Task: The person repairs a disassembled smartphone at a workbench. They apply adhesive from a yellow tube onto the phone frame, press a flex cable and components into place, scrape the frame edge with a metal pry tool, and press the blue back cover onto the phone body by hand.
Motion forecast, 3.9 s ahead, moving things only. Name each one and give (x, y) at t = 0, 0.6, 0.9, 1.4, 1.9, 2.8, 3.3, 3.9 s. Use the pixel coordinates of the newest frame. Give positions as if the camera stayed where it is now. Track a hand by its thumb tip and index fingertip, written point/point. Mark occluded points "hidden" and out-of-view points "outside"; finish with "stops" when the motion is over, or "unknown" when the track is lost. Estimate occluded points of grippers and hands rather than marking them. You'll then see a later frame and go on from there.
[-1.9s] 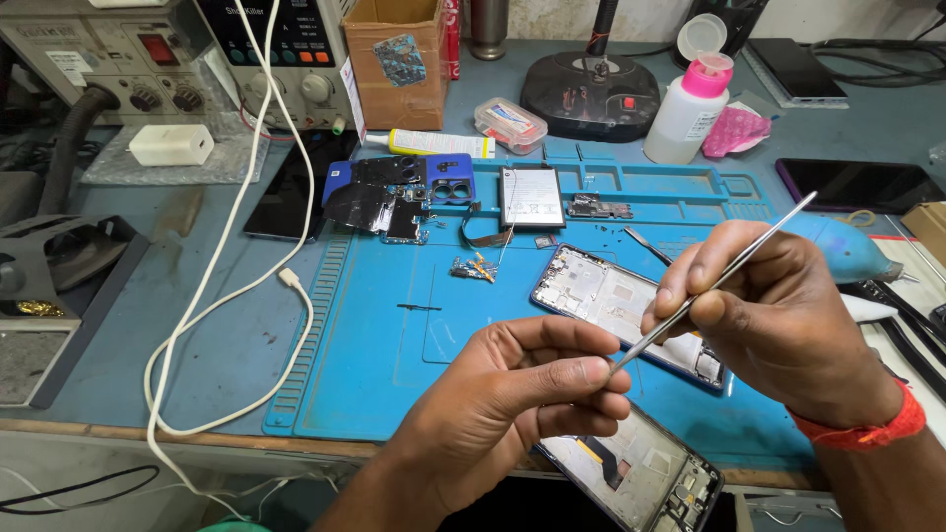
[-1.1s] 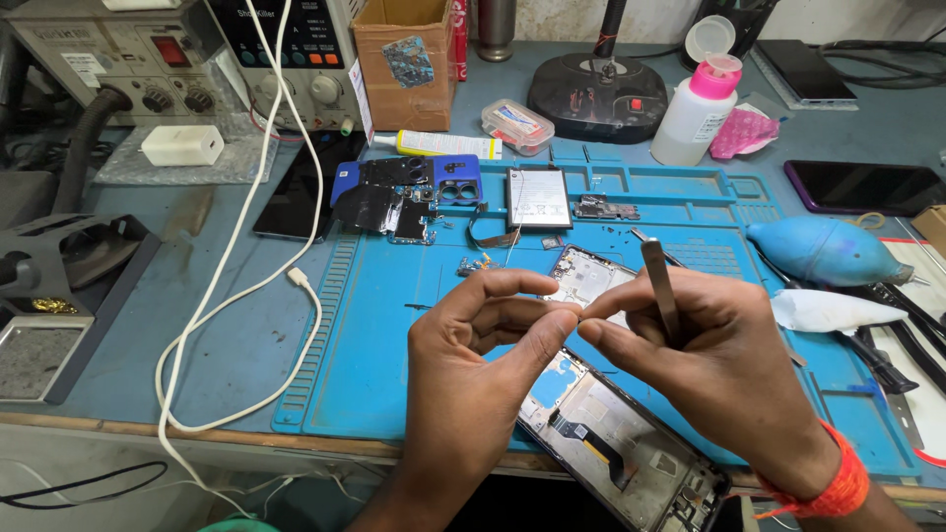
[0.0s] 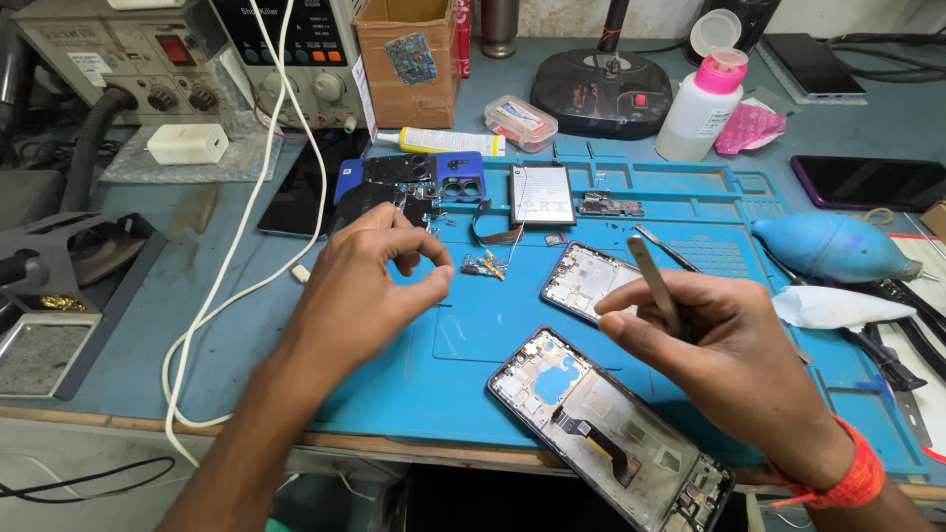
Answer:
metal tweezers: (656, 287) (662, 289) (666, 288) (675, 284) (679, 284) (732, 264) (747, 274) (765, 339)
phone frame with blue patch and black flex cable: (609, 433) (609, 433) (609, 433) (609, 433) (609, 433) (609, 433) (608, 434) (582, 395)
left hand: (443, 282)/(440, 270) (447, 290)/(435, 279) (444, 293)/(429, 287) (448, 290)/(430, 281) (442, 292)/(428, 279) (529, 449)/(553, 330) (535, 457)/(561, 341) (528, 461)/(540, 329)
right hand: (613, 323)/(607, 318) (622, 321)/(619, 324) (626, 320)/(623, 328) (633, 322)/(629, 329) (637, 322)/(630, 329) (706, 291)/(671, 307) (743, 272)/(683, 311) (717, 355)/(711, 338)

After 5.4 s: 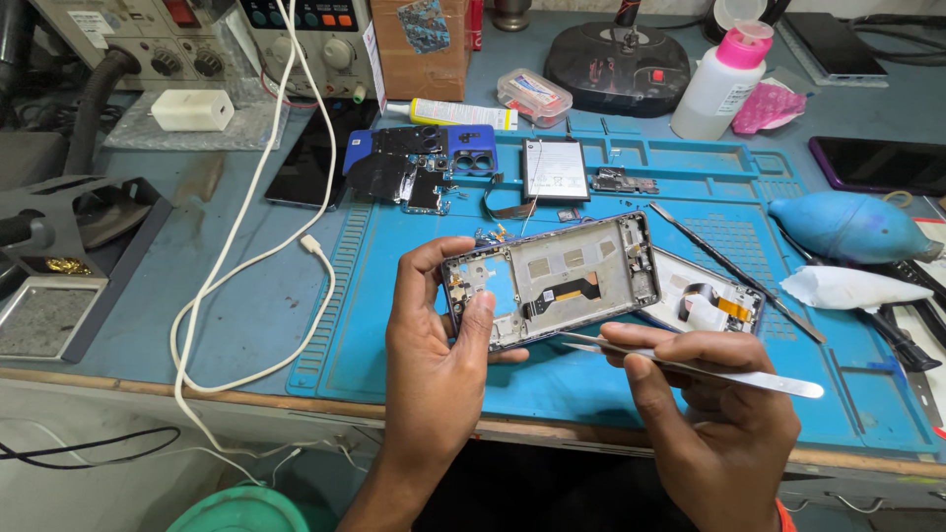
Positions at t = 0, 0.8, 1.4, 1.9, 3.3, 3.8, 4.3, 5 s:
metal tweezers: (692, 368) (674, 371) (677, 371) (671, 342) (658, 366) (646, 366) (639, 377) (624, 367)
left hand: (489, 291)/(472, 243) (489, 296)/(477, 251) (489, 296)/(477, 253) (493, 299)/(487, 259) (480, 300)/(465, 253) (483, 301)/(468, 255) (480, 298)/(465, 255) (485, 300)/(472, 257)
right hand: (637, 361)/(667, 341) (622, 369)/(649, 349) (622, 369)/(651, 351) (625, 348)/(647, 332) (606, 365)/(630, 347) (597, 367)/(623, 350) (584, 376)/(611, 362) (578, 372)/(599, 356)

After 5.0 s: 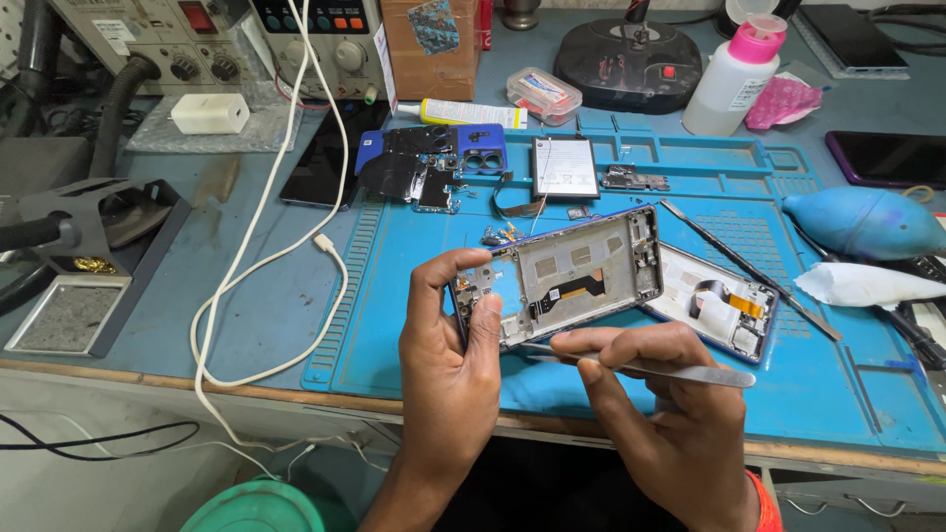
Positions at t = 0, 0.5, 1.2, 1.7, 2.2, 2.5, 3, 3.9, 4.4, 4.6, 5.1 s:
metal tweezers: (636, 365) (714, 380) (612, 306) (625, 328) (598, 349) (622, 349) (658, 348) (638, 356) (651, 362) (720, 341) (724, 281)
phone frame with blue patch and black flex cable: (556, 275) (539, 263) (561, 224) (437, 175) (332, 232) (314, 294) (74, 222) (177, 226) (218, 249) (206, 247) (206, 247)
phone frame with orange flex cable: (705, 300) (705, 300) (705, 300) (705, 300) (705, 300) (705, 300) (705, 300) (705, 300) (705, 300) (705, 300) (663, 278)
left hand: (495, 298)/(482, 255) (473, 287)/(455, 243) (479, 279)/(443, 236) (372, 234)/(306, 181) (294, 269)/(222, 208) (291, 339)/(207, 277) (35, 185)/(33, 175) (257, 172)/(247, 134) (242, 193)/(248, 145) (228, 213)/(238, 160) (391, 250)/(387, 211)
right hand: (589, 370)/(610, 354) (656, 357)/(638, 342) (553, 331)/(550, 332) (596, 360)/(599, 356) (586, 369)/(615, 373) (601, 365)/(627, 370) (633, 362)/(648, 355) (636, 369)/(640, 353) (638, 374)/(644, 350) (679, 365)/(690, 328) (683, 353)/(695, 271)

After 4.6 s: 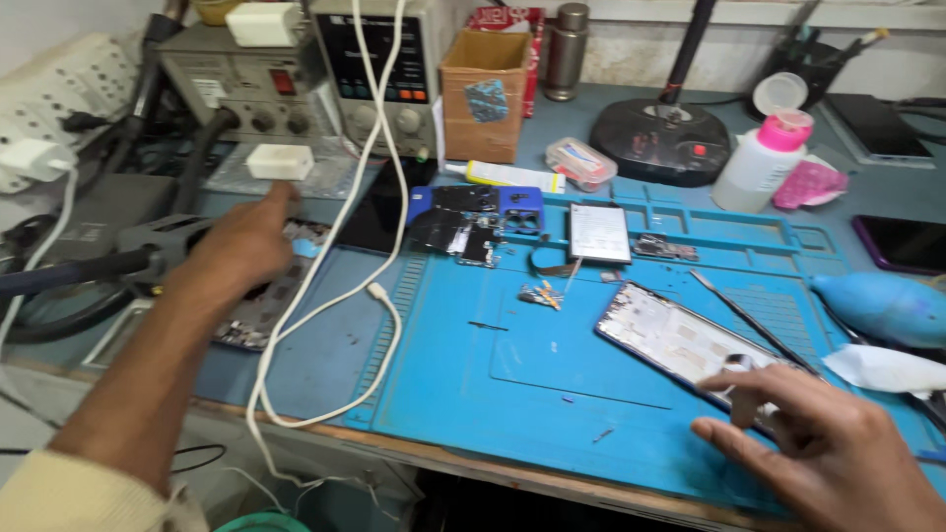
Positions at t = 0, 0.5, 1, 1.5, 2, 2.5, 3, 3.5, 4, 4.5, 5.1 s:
metal tweezers: (746, 414) (751, 350) (759, 343) (741, 341) (765, 286) (754, 261) (750, 242) stops
phone frame with orange flex cable: (698, 352) (690, 353) (691, 359) (668, 362) (674, 356) stops
yellow and white adhesive tube: (513, 177) (513, 177) (513, 177) (513, 177) (513, 177) (513, 177) (504, 198) (475, 143) (697, 318) (739, 417) (739, 400)
small white tube cap: (455, 168) (455, 168) (455, 168) (455, 168) (455, 168) (455, 168) (490, 217) (528, 269) (569, 326) (607, 443) (602, 410)
left hand: (272, 245)/(287, 198) (427, 296)/(428, 260) (550, 378)/(558, 345) (586, 428)/(610, 351) (589, 420)/(601, 357) (496, 256)/(500, 229) (462, 199)/(477, 171) (433, 167)/(439, 126) (611, 355)/(602, 286) (594, 418)/(586, 458) (612, 419)/(597, 407)
right hand: (702, 433)/(714, 395) (707, 421)/(719, 337) (693, 438)/(697, 353) (696, 452)/(671, 382) (714, 416)/(709, 338) (743, 331)/(737, 290) (744, 321)/(754, 286) (786, 314)/(784, 273) (735, 335)/(707, 326) (769, 434)/(757, 415) (771, 423)/(762, 407)

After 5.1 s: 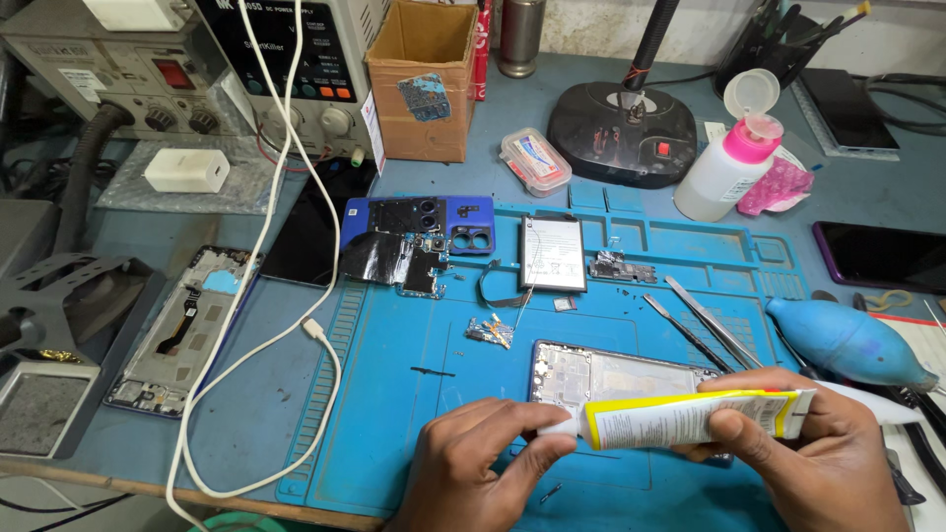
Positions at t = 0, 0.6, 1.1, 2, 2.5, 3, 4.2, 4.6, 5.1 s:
yellow and white adhesive tube: (692, 420) (736, 399) (717, 409) (705, 420) (692, 431) (692, 427) stops
small white tube cap: (560, 429) (470, 421) hidden hidden hidden hidden hidden hidden hidden
left hand: (568, 446)/(555, 426) (475, 437)/(475, 404) (549, 443)/(579, 352) (554, 442)/(579, 351) (545, 445)/(575, 350) stops
right hand: (722, 414)/(715, 394) (761, 394)/(747, 378) (729, 415)/(731, 391) (716, 435)/(710, 402) (697, 453)/(697, 407) (692, 443)/(694, 401) (703, 443)/(700, 403) (706, 440)/(704, 404) (707, 440)/(696, 405)

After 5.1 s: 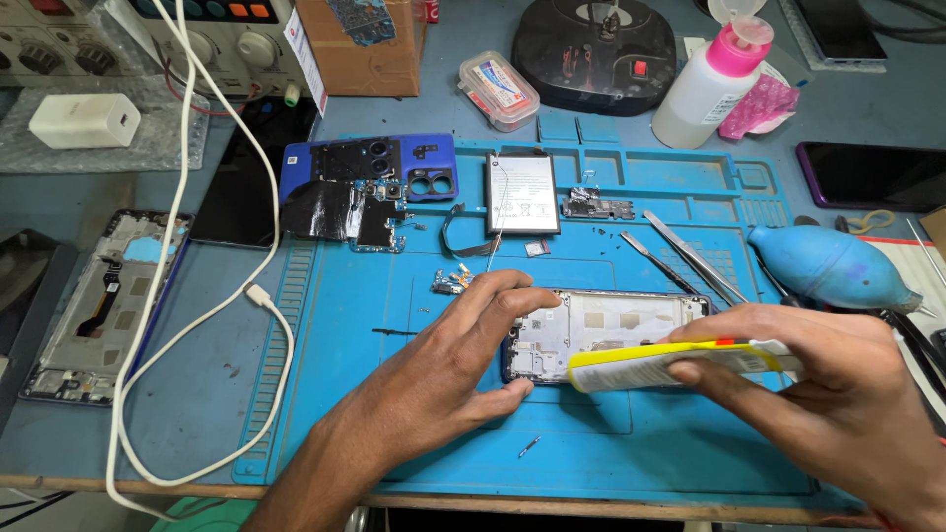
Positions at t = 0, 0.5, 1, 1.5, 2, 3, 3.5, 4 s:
yellow and white adhesive tube: (680, 364) (684, 359) (725, 324) stops
small orange flex cable: (458, 279) (458, 279) (458, 279) (469, 279) (471, 281) (453, 270) (443, 263) (445, 259)
left hand: (526, 394)/(553, 298) (525, 391)/(547, 300) (452, 295)/(458, 260) (459, 307)/(467, 286) (445, 299)/(460, 288) (461, 265)/(458, 250) (438, 233)/(445, 210) (438, 242)/(442, 207)
right hand: (689, 377)/(678, 343) (689, 364)/(685, 330) (740, 321)/(736, 301) stops

